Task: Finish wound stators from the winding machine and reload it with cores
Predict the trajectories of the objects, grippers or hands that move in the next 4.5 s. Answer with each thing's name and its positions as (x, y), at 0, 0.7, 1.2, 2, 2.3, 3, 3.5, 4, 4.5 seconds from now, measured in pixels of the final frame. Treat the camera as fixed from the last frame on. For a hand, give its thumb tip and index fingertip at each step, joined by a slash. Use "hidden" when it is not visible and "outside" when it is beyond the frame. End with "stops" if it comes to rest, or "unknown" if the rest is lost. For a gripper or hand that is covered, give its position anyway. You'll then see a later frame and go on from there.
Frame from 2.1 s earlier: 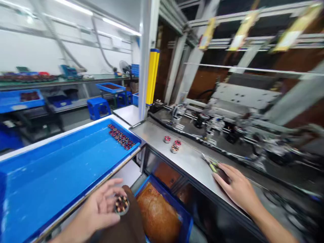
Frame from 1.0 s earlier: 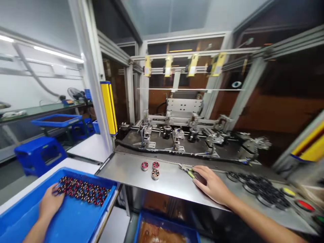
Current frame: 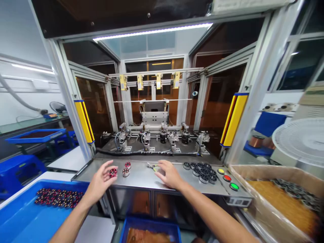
red-wound stator: (113, 173) outside outside outside outside outside outside outside outside
left hand: (117, 175)/(114, 164) outside/(123, 223) outside/(124, 229) outside/(133, 222) outside/(133, 224) outside/(148, 227) outside/(147, 242) outside outside/(141, 241)
right hand: (156, 173)/(156, 169) (154, 241)/outside outside outside outside outside outside outside outside

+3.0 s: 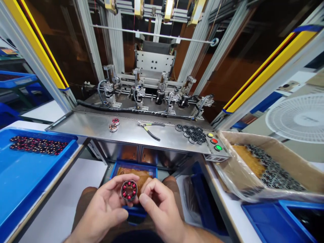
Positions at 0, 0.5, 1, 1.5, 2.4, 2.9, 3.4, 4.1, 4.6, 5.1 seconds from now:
red-wound stator: (129, 190) (130, 201) (127, 204) (123, 198) (123, 204) (122, 203) (126, 209) (127, 204) (129, 192) (126, 202)
left hand: (129, 204)/(132, 177) (131, 204)/(130, 190) (130, 207)/(130, 192) (126, 204)/(123, 189) (128, 205)/(127, 190) (129, 204)/(125, 189) (128, 222)/(132, 200) (133, 218)/(121, 190) (115, 204)/(129, 189) (114, 219)/(122, 190)
right hand: (141, 195)/(146, 201) (139, 196)/(141, 201) (135, 199)/(137, 196) (135, 208)/(136, 200) (136, 202)/(134, 201) (137, 216)/(134, 202) (131, 229)/(129, 220) (141, 207)/(137, 209) (143, 198)/(138, 203) (136, 207)/(132, 207)

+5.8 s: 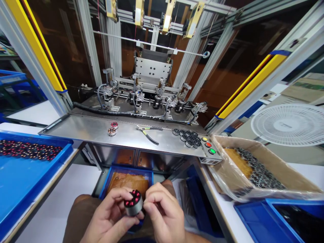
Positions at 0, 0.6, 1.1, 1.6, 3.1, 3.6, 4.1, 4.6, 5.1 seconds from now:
red-wound stator: (134, 203) (135, 206) (135, 207) (137, 204) (128, 220) (135, 208) (141, 200) (133, 191) (130, 192)
left hand: (133, 212)/(129, 200) (133, 215)/(131, 199) (131, 223)/(125, 194) (138, 210)/(143, 203) (121, 194)/(140, 222) (124, 194)/(139, 199) (138, 210)/(122, 193) (131, 199)/(130, 187) (127, 199)/(126, 186)
right hand: (148, 204)/(146, 212) (145, 195)/(145, 207) (147, 199)/(145, 207) (154, 224)/(158, 179) (143, 216)/(136, 221) (148, 204)/(144, 209) (153, 192)/(150, 200) (147, 198)/(149, 211) (154, 194)/(139, 203)

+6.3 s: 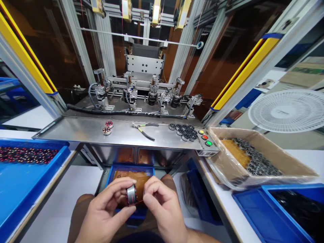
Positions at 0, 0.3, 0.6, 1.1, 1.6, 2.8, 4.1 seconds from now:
red-wound stator: (132, 194) (132, 198) (133, 205) (127, 204) (103, 197) (108, 188) (114, 191)
green-handled cutters: (142, 129) (142, 129) (142, 129) (142, 129) (142, 129) (147, 177) (134, 210)
left hand: (131, 205)/(129, 187) (128, 204)/(130, 190) (128, 214)/(135, 195) (121, 213)/(128, 197) (104, 205)/(103, 189) (106, 194)/(105, 178) (110, 195)/(110, 188)
right hand: (144, 196)/(147, 205) (158, 188)/(159, 194) (143, 204)/(144, 209) (129, 230)/(135, 213) (139, 146)/(139, 137) (158, 186)/(142, 173) (139, 232)/(128, 196)

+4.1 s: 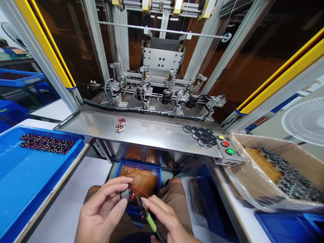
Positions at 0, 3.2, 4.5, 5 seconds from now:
red-wound stator: (128, 194) (126, 201) (107, 203) (33, 193)
green-handled cutters: (147, 217) (150, 222) (156, 209) (148, 130)
left hand: (123, 198)/(124, 190) (120, 208)/(121, 207) (92, 212)/(106, 174) (38, 195)/(31, 182)
right hand: (152, 242)/(142, 201) outside/(136, 222) (161, 234)/(151, 195) (150, 134)/(149, 127)

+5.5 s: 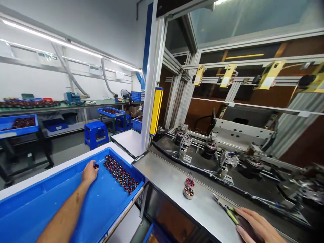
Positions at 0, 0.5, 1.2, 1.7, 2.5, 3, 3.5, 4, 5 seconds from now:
red-wound stator: (96, 166) (104, 160) hidden hidden hidden hidden hidden hidden hidden
copper-wound stator: (188, 192) (188, 192) (188, 192) (190, 190) outside outside outside outside outside
left hand: (100, 165)/(97, 161) (108, 159)/(106, 155) (165, 166)/(164, 162) (198, 191)/(192, 182) outside outside outside unknown

